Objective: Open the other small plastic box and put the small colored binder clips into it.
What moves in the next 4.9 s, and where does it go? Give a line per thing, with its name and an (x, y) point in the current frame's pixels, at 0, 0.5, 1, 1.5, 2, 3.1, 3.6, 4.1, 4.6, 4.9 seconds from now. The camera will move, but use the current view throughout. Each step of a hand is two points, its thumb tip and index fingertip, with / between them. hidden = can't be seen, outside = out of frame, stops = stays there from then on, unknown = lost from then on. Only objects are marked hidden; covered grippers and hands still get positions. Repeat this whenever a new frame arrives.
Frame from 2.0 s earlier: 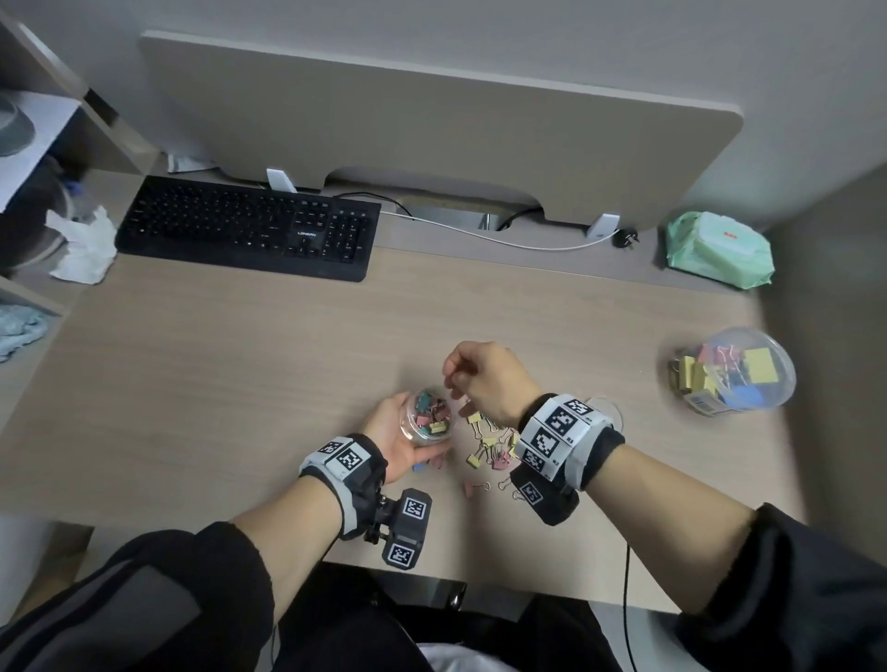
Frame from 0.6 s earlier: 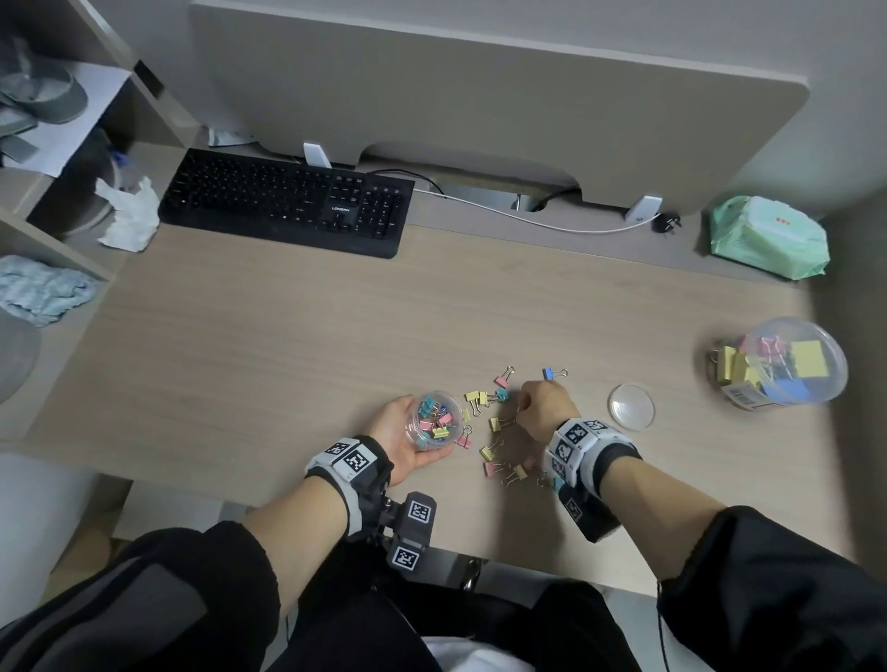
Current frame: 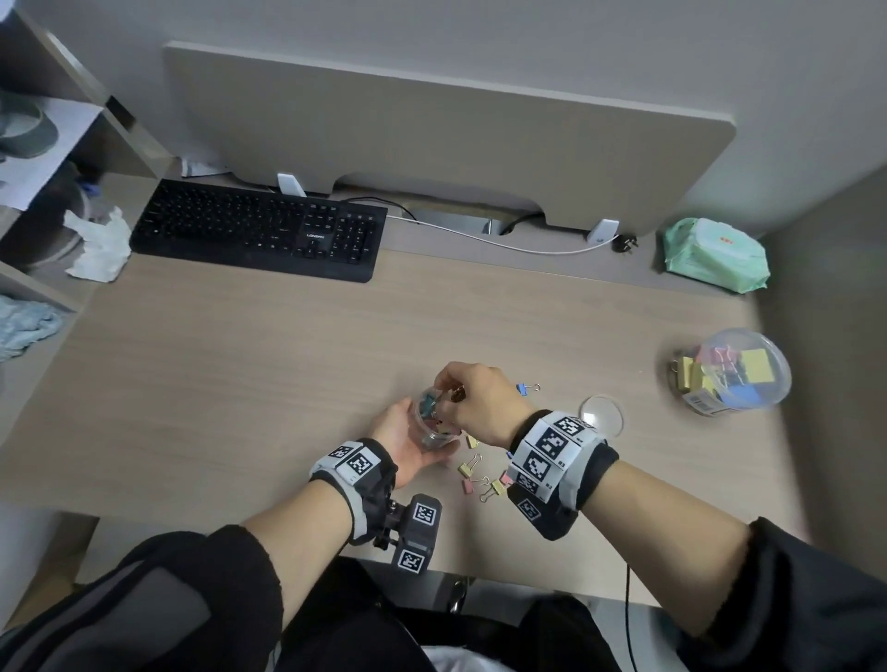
small clear round plastic box: (434, 417) (433, 414) (386, 423) (389, 428) (392, 435) (420, 411) (410, 404) (375, 426) (371, 430) (379, 432)
left hand: (416, 401)/(445, 405) (416, 401)/(443, 403) (364, 410)/(393, 415) (369, 413)/(397, 417) (371, 417)/(398, 425) (401, 391)/(429, 395) (388, 396)/(415, 394) (353, 418)/(382, 414) (351, 422)/(381, 417) (357, 421)/(385, 421)
right hand: (444, 402)/(437, 390) (481, 364)/(463, 364) (483, 395)/(496, 380) (443, 450)/(438, 416) (484, 430)/(461, 405) (429, 394)/(413, 389) (479, 364)/(456, 362) (428, 434)/(439, 400) (440, 442)/(418, 420) (452, 434)/(431, 418)

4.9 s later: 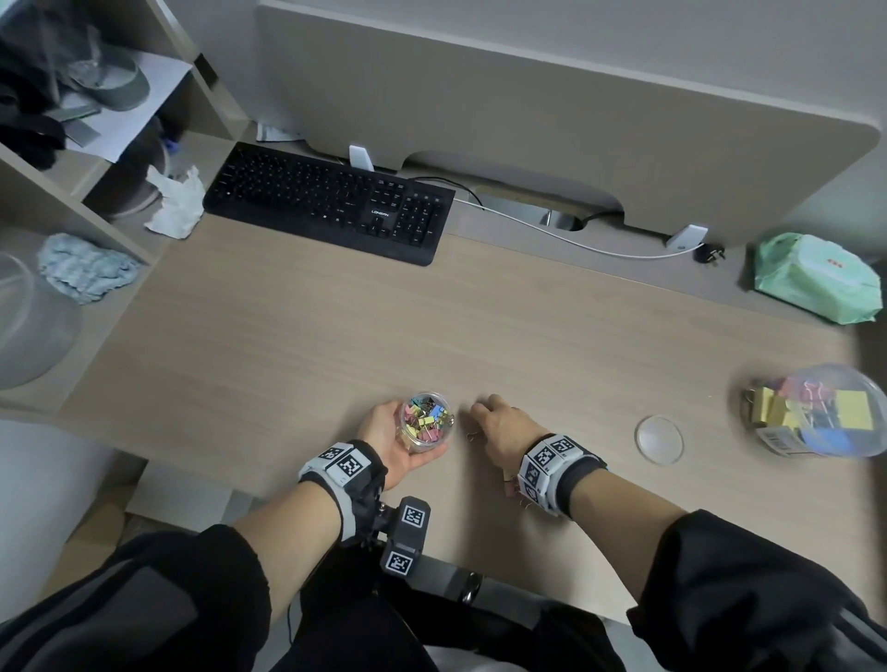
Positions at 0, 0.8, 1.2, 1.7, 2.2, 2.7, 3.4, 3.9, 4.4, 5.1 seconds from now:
small clear round plastic box: (424, 421) (473, 403) (480, 404) (478, 403) (454, 404) (457, 418) (451, 418) (453, 423) (458, 426) (471, 433)
bunch of small mixed-color binder clips: (549, 494) (549, 494) (549, 494) (549, 494) (549, 494) (563, 492) (528, 452) hidden hidden (548, 422)
left hand: (404, 407)/(431, 411) (460, 389)/(486, 390) (465, 388)/(495, 386) (466, 388)/(492, 390) (436, 392)/(462, 396) (439, 406)/(464, 407) (436, 404)/(461, 407) (438, 407)/(464, 413) (439, 409)/(464, 416) (452, 414)/(473, 422)
right hand: (498, 434)/(478, 414) (501, 391)/(487, 372) (497, 396)/(486, 395) (502, 386)/(488, 383) (546, 448)/(563, 419) (569, 506)/(568, 454) (525, 487)/(521, 435) (535, 460)/(529, 428) (543, 454)/(540, 439) (554, 439)/(553, 436)

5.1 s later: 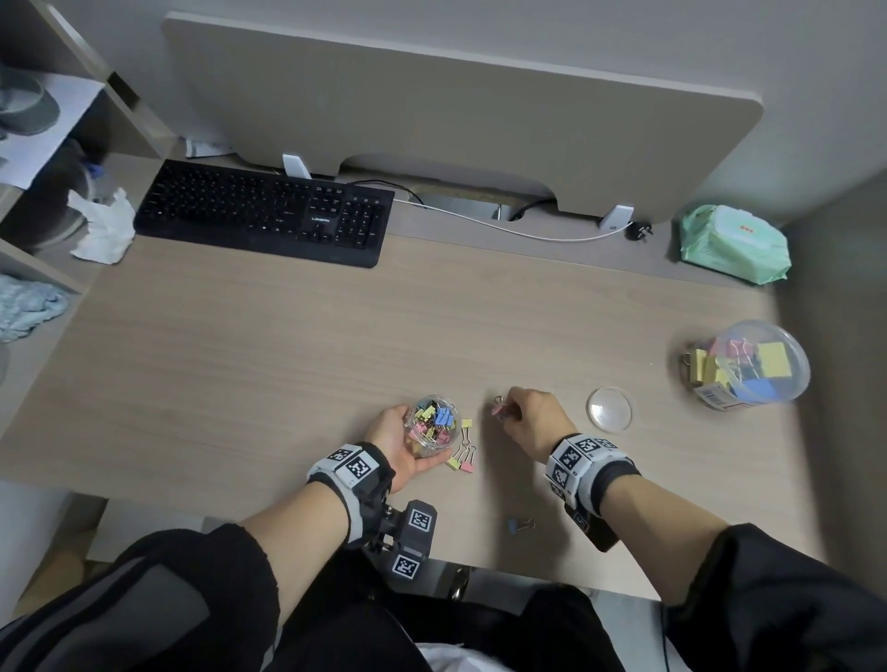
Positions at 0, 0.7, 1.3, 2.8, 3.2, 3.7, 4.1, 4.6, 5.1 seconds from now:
small clear round plastic box: (431, 425) (435, 415) (425, 425) (417, 429) (416, 428) (421, 430) (427, 426) (436, 415) (429, 406)
bunch of small mixed-color binder clips: (500, 405) (442, 414) hidden hidden hidden hidden hidden hidden hidden
bunch of small blue and teal binder clips: hidden hidden (510, 410) (511, 434) (519, 428) (528, 421) (523, 419) (448, 407) (434, 399)
left hand: (410, 410)/(433, 415) (425, 403)/(450, 400) (406, 413)/(432, 414) (396, 416)/(422, 418) (393, 415)/(416, 418) (405, 415)/(426, 418) (407, 412)/(427, 415) (418, 402)/(451, 401) (410, 392)/(440, 394)
right hand: (510, 421)/(508, 418) (455, 409)/(441, 398) (504, 509)/(500, 471) (520, 457)/(509, 408) (522, 438)/(514, 418) (527, 430)/(532, 420) (521, 427)/(522, 422) (437, 422)/(435, 404) (446, 393)/(442, 385)

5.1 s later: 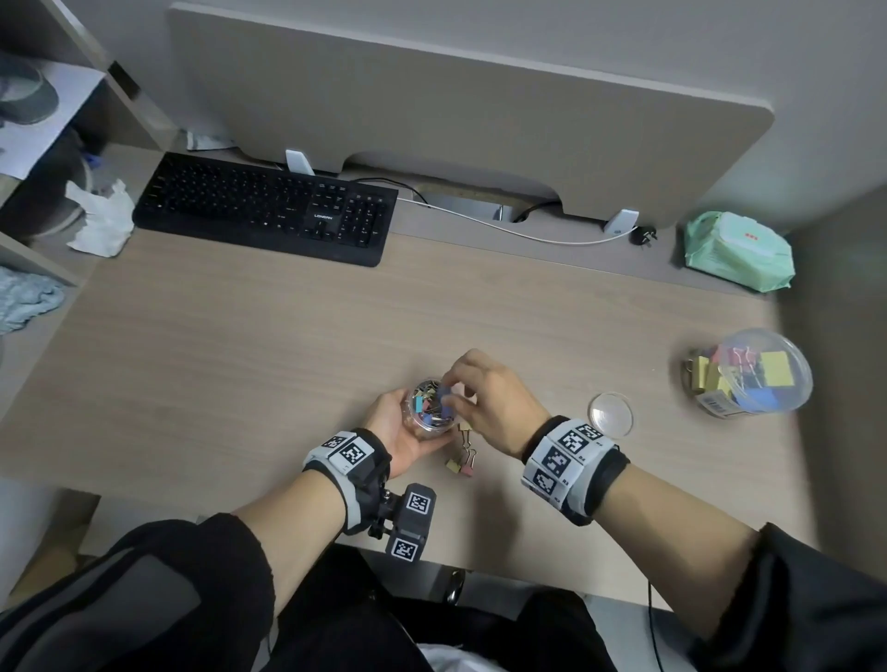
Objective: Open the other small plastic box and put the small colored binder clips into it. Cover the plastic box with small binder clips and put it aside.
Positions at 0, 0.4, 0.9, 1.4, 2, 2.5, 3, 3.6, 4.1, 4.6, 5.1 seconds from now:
small clear round plastic box: (430, 409) (393, 412) (393, 420) (386, 424) (385, 423) (425, 410) (435, 397) (454, 388) (474, 383) (441, 348) (431, 359)
clear round plastic lid: (610, 414) (610, 414) (610, 414) (610, 414) (610, 414) (610, 414) (610, 414) hidden hidden (477, 315) (442, 343)
bunch of small blue and teal binder clips: (435, 402) (397, 410) (398, 418) (390, 421) (389, 421) hidden hidden hidden hidden hidden hidden
bunch of small yellow and pink binder clips: (462, 456) (457, 452) hidden hidden hidden (428, 394) (434, 387) (459, 382) (483, 377) hidden hidden
left hand: (411, 394)/(441, 396) (368, 403)/(399, 405) (371, 409)/(399, 412) (362, 410)/(393, 416) (363, 412)/(391, 415) (400, 395)/(434, 397) (416, 383)/(446, 380) (433, 375)/(461, 379) (458, 367)/(488, 373) (431, 337)/(466, 334) (426, 317)/(460, 350)
right hand: (448, 396)/(444, 389) (468, 477)/(456, 424) (468, 458)/(458, 426) (429, 471)/(437, 443) (460, 448)/(456, 438) (427, 406)/(424, 386) (451, 381)/(445, 376) (525, 369)/(531, 360) (572, 397)/(579, 377) (465, 342)/(493, 334) (440, 371)/(422, 312)

